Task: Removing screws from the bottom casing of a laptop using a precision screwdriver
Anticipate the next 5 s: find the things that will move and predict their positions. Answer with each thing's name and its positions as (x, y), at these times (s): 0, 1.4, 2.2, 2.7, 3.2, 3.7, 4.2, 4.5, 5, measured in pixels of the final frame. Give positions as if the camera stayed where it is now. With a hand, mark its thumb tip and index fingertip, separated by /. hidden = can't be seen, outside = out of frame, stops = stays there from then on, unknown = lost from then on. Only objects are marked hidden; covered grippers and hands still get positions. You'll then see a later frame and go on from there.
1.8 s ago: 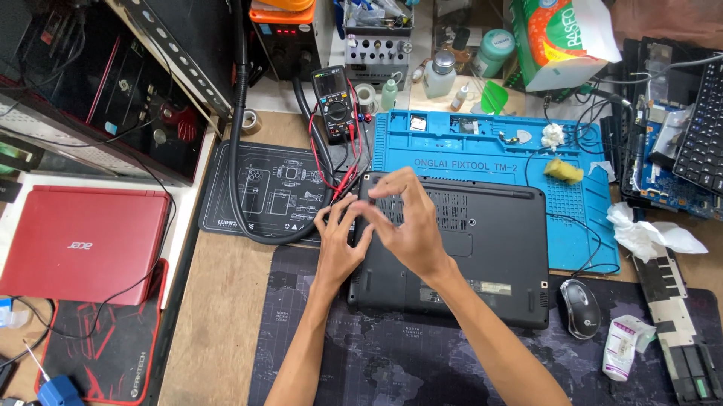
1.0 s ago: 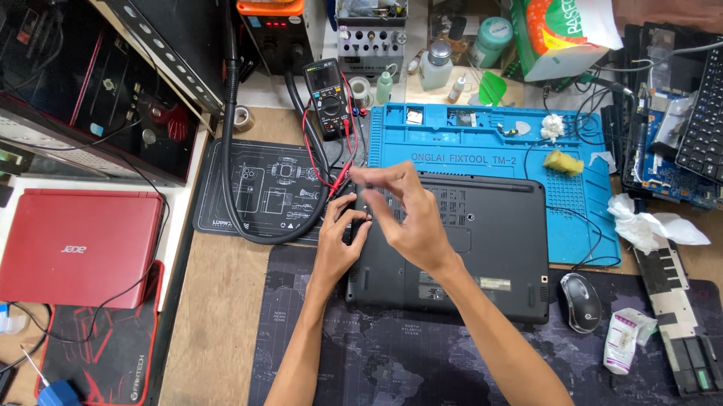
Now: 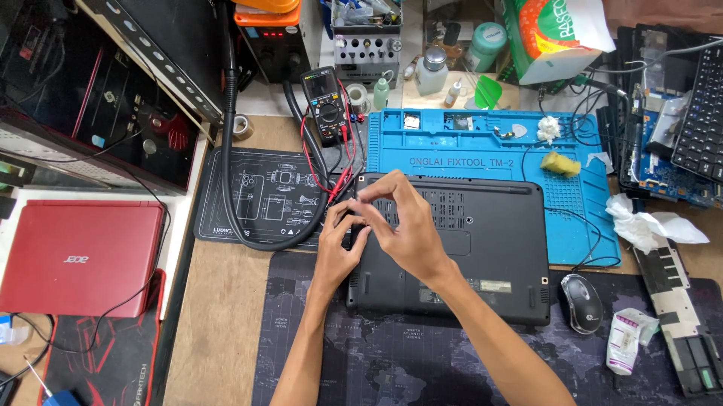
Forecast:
black precision screwdriver: (361, 204) (434, 207) (412, 214) (400, 225) (417, 217) (433, 210) (432, 208) (433, 208) (406, 214)
left hand: (367, 227)/(366, 224) (367, 224)/(366, 223) (374, 224)/(373, 222) (394, 227)/(398, 218) (405, 221)/(409, 218) (362, 201)/(372, 205) (362, 196)/(365, 200) (399, 210)/(400, 211) (404, 220)/(402, 216)
right hand: (361, 205)/(365, 196) (440, 205)/(451, 185) (414, 222)/(416, 210) (406, 237)/(399, 231) (419, 221)/(424, 214) (436, 208)/(452, 196) (431, 208)/(450, 195) (422, 209)/(447, 201) (408, 219)/(410, 211)

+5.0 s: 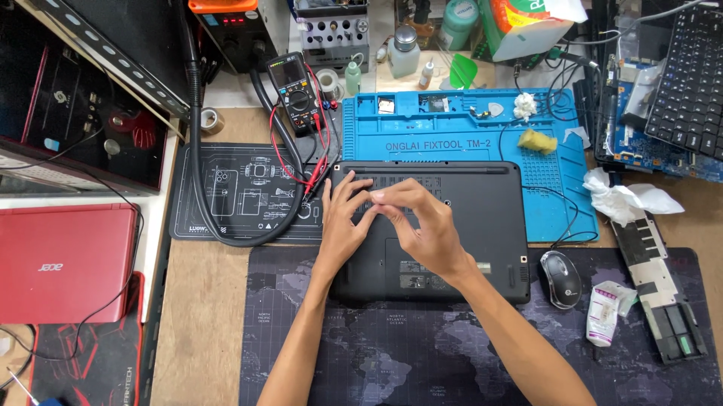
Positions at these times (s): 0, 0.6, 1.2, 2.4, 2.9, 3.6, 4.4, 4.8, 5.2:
black precision screwdriver: (375, 202) (407, 199) (397, 199) (400, 192) (395, 190) (398, 194) (398, 190) (400, 190) (422, 181)
left hand: (380, 207)/(378, 204) (374, 190)/(372, 195) (368, 108)/(372, 103) (399, 224)/(396, 208) (397, 224)/(396, 214) (394, 223)/(393, 211) (396, 223)/(391, 213) (394, 224)/(392, 214) (392, 216)/(390, 215)
right hand: (378, 207)/(378, 198) (398, 199)/(418, 193) (386, 207)/(404, 203) (397, 200)/(405, 187) (392, 200)/(396, 187) (392, 202)/(402, 189) (393, 201)/(398, 180) (399, 196)/(407, 176) (424, 183)/(446, 157)

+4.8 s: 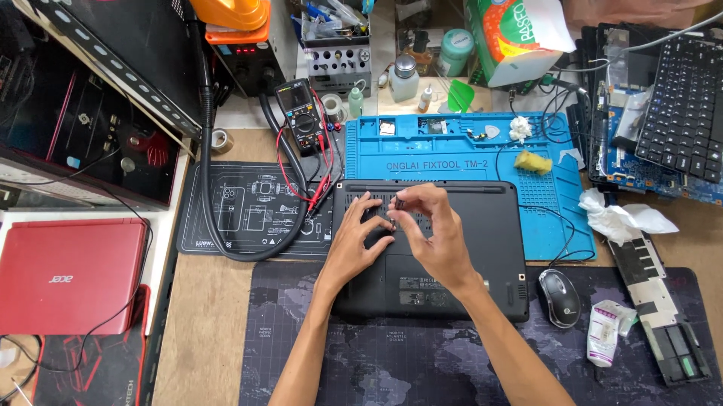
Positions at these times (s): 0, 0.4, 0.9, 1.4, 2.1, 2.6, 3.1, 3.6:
black precision screwdriver: (398, 208) (418, 199) (470, 209) (460, 212) (455, 213) (454, 216) (454, 213) (455, 208)
left hand: (394, 240)/(391, 230) (392, 233)/(390, 232) (375, 211)/(376, 221) (374, 129)/(373, 130) (371, 146)/(371, 137) (375, 144)/(368, 124) (374, 144)/(371, 130) (357, 185)/(362, 171)
right hand: (397, 213)/(404, 194) (420, 201)/(440, 177) (484, 178)/(496, 159) (468, 182)/(479, 159) (464, 182)/(473, 159) stops

